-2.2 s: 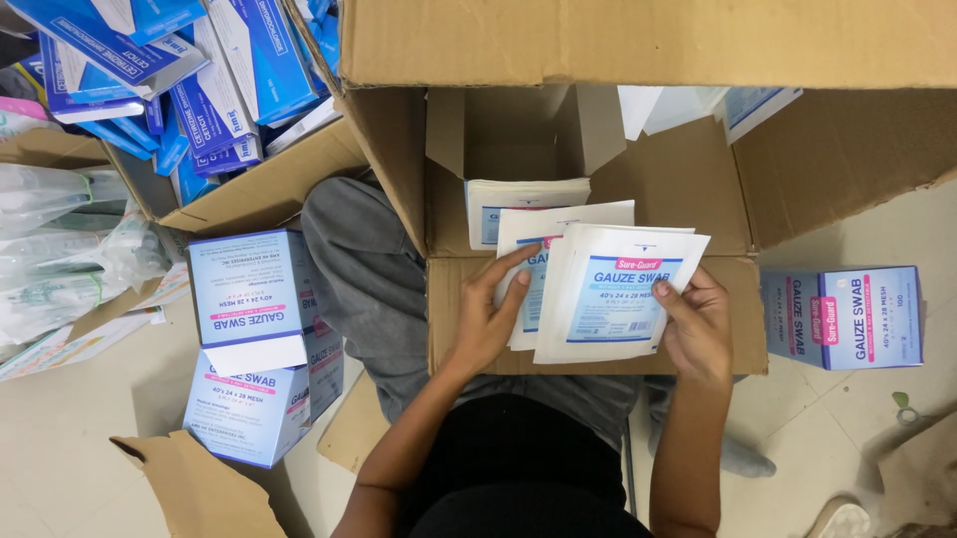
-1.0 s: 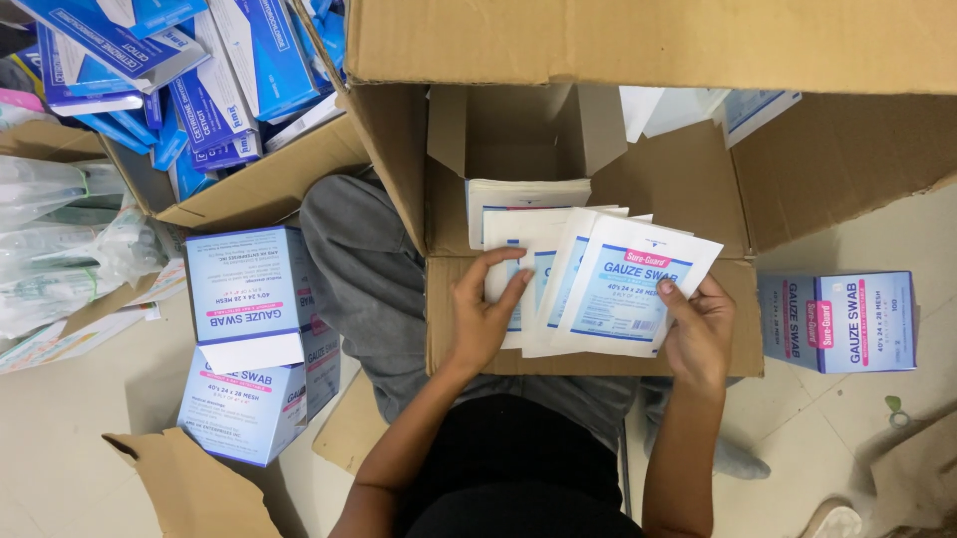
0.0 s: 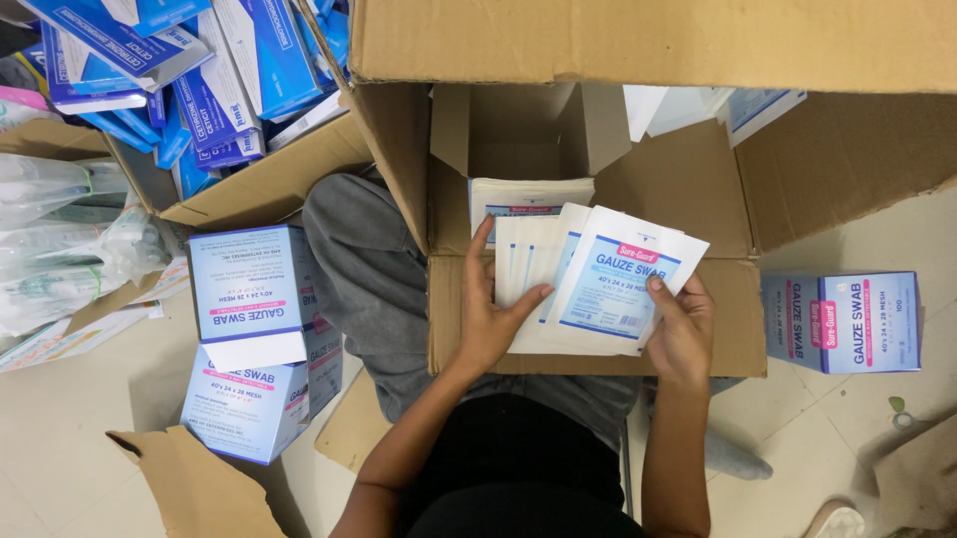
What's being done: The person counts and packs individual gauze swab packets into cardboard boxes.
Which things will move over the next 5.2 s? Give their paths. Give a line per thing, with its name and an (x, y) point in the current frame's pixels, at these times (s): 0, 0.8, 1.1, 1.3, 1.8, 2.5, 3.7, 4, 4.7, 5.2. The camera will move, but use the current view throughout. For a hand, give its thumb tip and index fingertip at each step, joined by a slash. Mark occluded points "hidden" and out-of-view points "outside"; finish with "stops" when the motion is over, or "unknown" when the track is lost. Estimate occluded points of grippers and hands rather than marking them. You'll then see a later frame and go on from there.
stack of gauze swab packets: (598, 282) (565, 272) (561, 275) (560, 274) (547, 272) (564, 283) (553, 291) (539, 297) (573, 287) (563, 282)
gauze swab packet: hidden hidden hidden hidden (663, 95) (655, 101) (673, 321) (613, 341) (593, 291) (577, 284)
left hand: (546, 286)/(488, 218) (548, 296)/(509, 243) (535, 285)/(517, 253) (531, 281)/(519, 258) (533, 291)/(534, 281) (550, 291)/(488, 214) (508, 268)/(548, 271) (557, 307)/(565, 292) (551, 292)/(535, 243) (536, 284)/(493, 221)
right hand: (652, 282)/(651, 264) (571, 295)/(621, 246) (571, 291)/(598, 257) (573, 284)/(588, 262) (654, 157)/(657, 146) (669, 104)/(676, 113) (736, 292)/(723, 306) (629, 271)/(636, 295) (624, 280)/(637, 252) (655, 229)/(668, 202)

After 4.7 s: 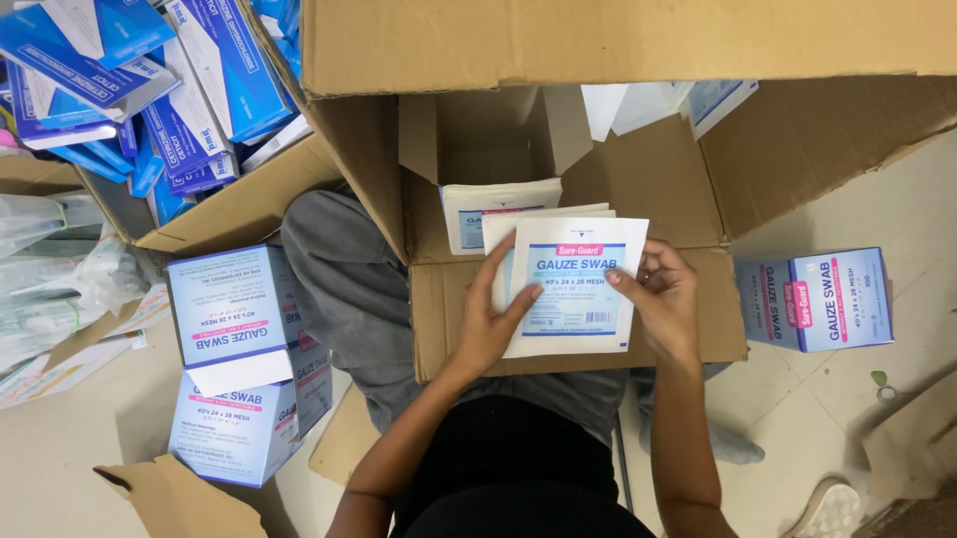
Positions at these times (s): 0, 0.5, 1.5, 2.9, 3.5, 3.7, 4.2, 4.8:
stack of gauze swab packets: (559, 284) (549, 280) (528, 270) (532, 273) (531, 270) (530, 269) (535, 284) (558, 282)
gauze swab packet: (577, 285) (561, 279) (541, 266) (543, 272) (541, 268) (539, 267) hidden hidden
gauze swab packet: hidden hidden (621, 104) (653, 297) (651, 262) (661, 266) (602, 282) (575, 278)
left hand: (538, 290)/(519, 243) (523, 283)/(477, 225) (500, 272)/(448, 222) (507, 272)/(459, 217) (505, 269)/(450, 222) (506, 270)/(449, 222) (506, 278)/(466, 226) (531, 287)/(474, 223)
right hand: (609, 274)/(620, 246) (636, 224)/(647, 197) (629, 110)/(638, 115) (698, 238)/(691, 238) (759, 264)/(708, 238) (731, 286)/(711, 249) (620, 257)/(645, 198) (597, 250)/(646, 182)

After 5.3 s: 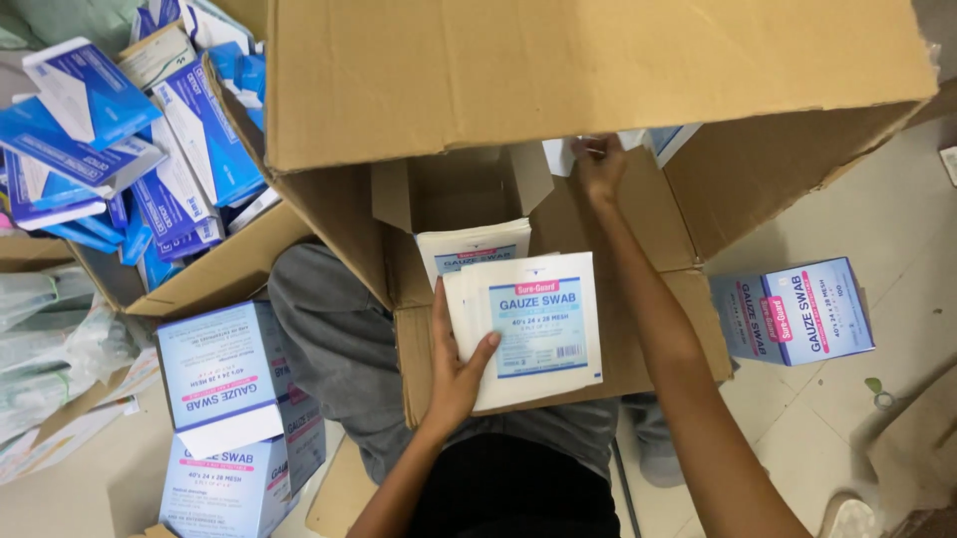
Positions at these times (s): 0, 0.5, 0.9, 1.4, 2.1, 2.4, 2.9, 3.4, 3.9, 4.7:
gauze swab packet: (535, 326) (529, 324) (533, 323) (535, 353) (520, 349) (534, 324) hidden hidden hidden hidden
gauze swab packet: (576, 152) (604, 149) (620, 233) (594, 278) (578, 290) (593, 367) (556, 338) (548, 335) (541, 324) (547, 319)
gauze swab packet: hidden hidden hidden hidden hidden hidden hidden hidden (596, 149) (641, 157)
left hand: (496, 334)/(439, 280) (489, 334)/(432, 284) (493, 331)/(428, 278) (499, 334)/(479, 287) (495, 337)/(472, 286) (498, 338)/(447, 281) (505, 347)/(442, 284) (511, 346)/(443, 283) (500, 336)/(435, 278) (509, 333)/(506, 301)
right hand: (580, 140)/(594, 133) (622, 151)/(638, 150) (643, 279)/(637, 288) (598, 339)/(601, 354) (675, 303)/(640, 262) (605, 313)/(583, 263) (528, 304)/(508, 269) (527, 300)/(517, 268) (579, 139)/(585, 135) (673, 197)/(684, 196)

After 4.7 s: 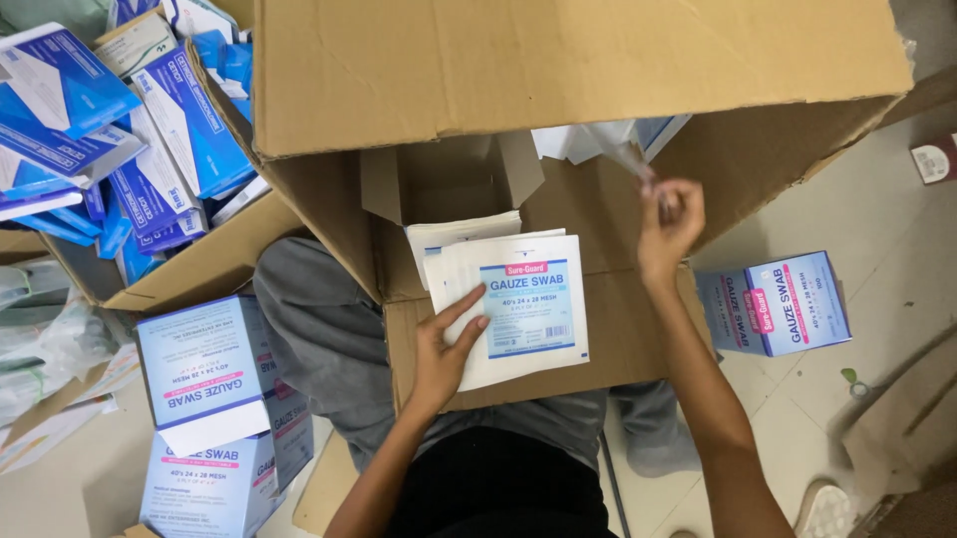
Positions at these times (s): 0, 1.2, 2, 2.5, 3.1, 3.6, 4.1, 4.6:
gauze swab packet: (525, 305) (527, 342) (510, 313) hidden hidden hidden hidden hidden
gauze swab packet: (616, 146) (513, 268) (636, 297) (547, 316) (546, 317) (530, 313) (516, 302) (526, 307)
gauze swab packet: hidden hidden hidden hidden hidden hidden (600, 141) (656, 171)
left hand: (488, 319)/(485, 288) (482, 317)/(477, 302) (475, 323)/(463, 288) (511, 342)/(481, 290) (509, 338)/(485, 291) (493, 331)/(473, 287) (479, 321)/(456, 278) (485, 321)/(467, 282)
right hand: (647, 185)/(658, 185) (610, 311)/(618, 253) (664, 273)/(665, 288) (514, 298)/(501, 299) (516, 297)/(497, 287) (631, 133)/(638, 123) (574, 134)/(594, 131) (660, 212)/(676, 205)

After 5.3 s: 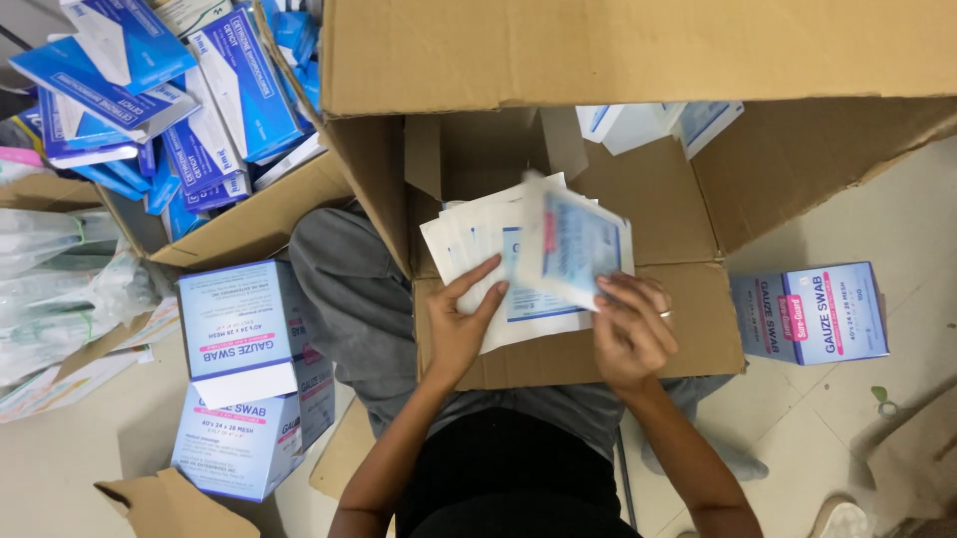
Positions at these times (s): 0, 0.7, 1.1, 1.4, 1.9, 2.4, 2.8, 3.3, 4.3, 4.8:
stack of gauze swab packets: (505, 272) (511, 264) (526, 270) (551, 276) (532, 282) (528, 292) (532, 287) (527, 293) (544, 294) (534, 302)
gauze swab packet: (576, 244) (548, 275) (557, 287) hidden hidden hidden hidden hidden hidden hidden
gauze swab packet: hidden hidden hidden hidden hidden hidden hidden hidden (451, 331) (462, 373)
left hand: (506, 287)/(499, 259) (512, 296)/(497, 261) (502, 301)/(450, 251) (510, 304)/(484, 260) (521, 310)/(450, 253) (515, 310)/(477, 267) (512, 311)/(485, 275) (473, 288)/(486, 294) (460, 301)/(456, 282) (458, 301)/(468, 296)
right hand: (597, 297)/(599, 298) (502, 342)/(517, 270) (566, 302)/(644, 251) (565, 305)/(587, 266) (537, 306)/(578, 263) (530, 310)/(561, 270) (535, 303)/(561, 268) (561, 296)/(562, 275) (576, 290)/(568, 277) (563, 299)/(552, 284)

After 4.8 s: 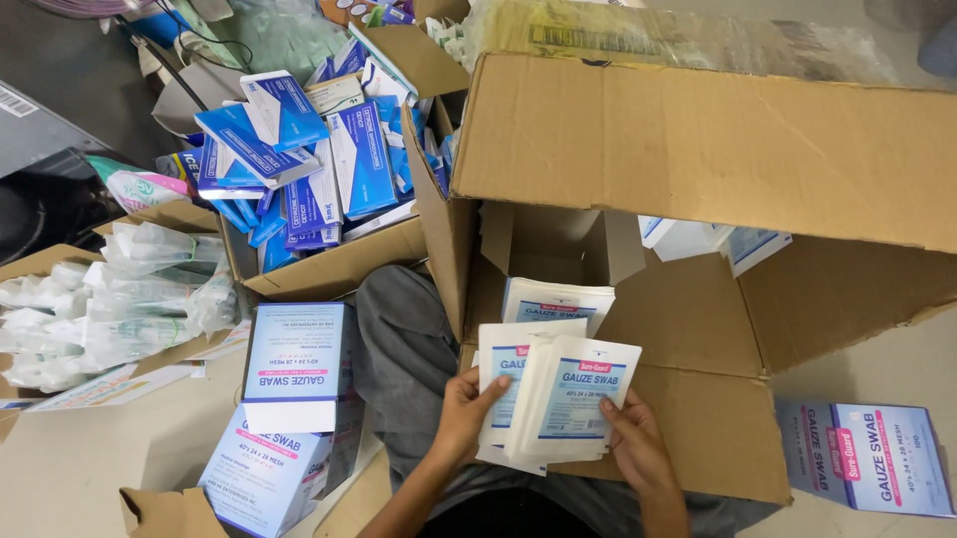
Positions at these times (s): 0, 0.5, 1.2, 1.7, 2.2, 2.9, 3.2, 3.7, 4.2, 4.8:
stack of gauze swab packets: (576, 399) (612, 392) (581, 390) (595, 382) (594, 386) (583, 393) (612, 389) (601, 393) (583, 396) (613, 386)
gauze swab packet: (516, 380) (517, 407) (502, 435) (502, 435) hidden hidden hidden hidden hidden hidden
gauze swab packet: hidden hidden (527, 377) (509, 391) (512, 415) (511, 452) (511, 452) hidden hidden hidden
gauze swab packet: hidden hidden hidden hidden hidden (523, 382) (515, 386) (513, 404) (498, 411) hidden
gauze swab packet: hidden hidden hidden hidden hidden hidden hidden hidden (523, 385) (517, 404)
left hand: (509, 383)/(518, 380) (493, 396)/(489, 354) (528, 370)/(543, 378) (498, 372)/(482, 336) (505, 393)/(494, 356) (523, 383)/(536, 382) (493, 378)/(497, 370) (502, 384)/(480, 357) (525, 381)/(539, 378) (499, 391)/(481, 377)
right hand: (605, 402)/(595, 385) (646, 396)/(635, 383) (613, 394)/(602, 381) (627, 389)/(618, 378) (628, 390)/(620, 376) (616, 400)/(611, 386) (643, 397)/(636, 382) (632, 397)/(625, 383) (613, 401)/(607, 387) (644, 392)/(638, 378)

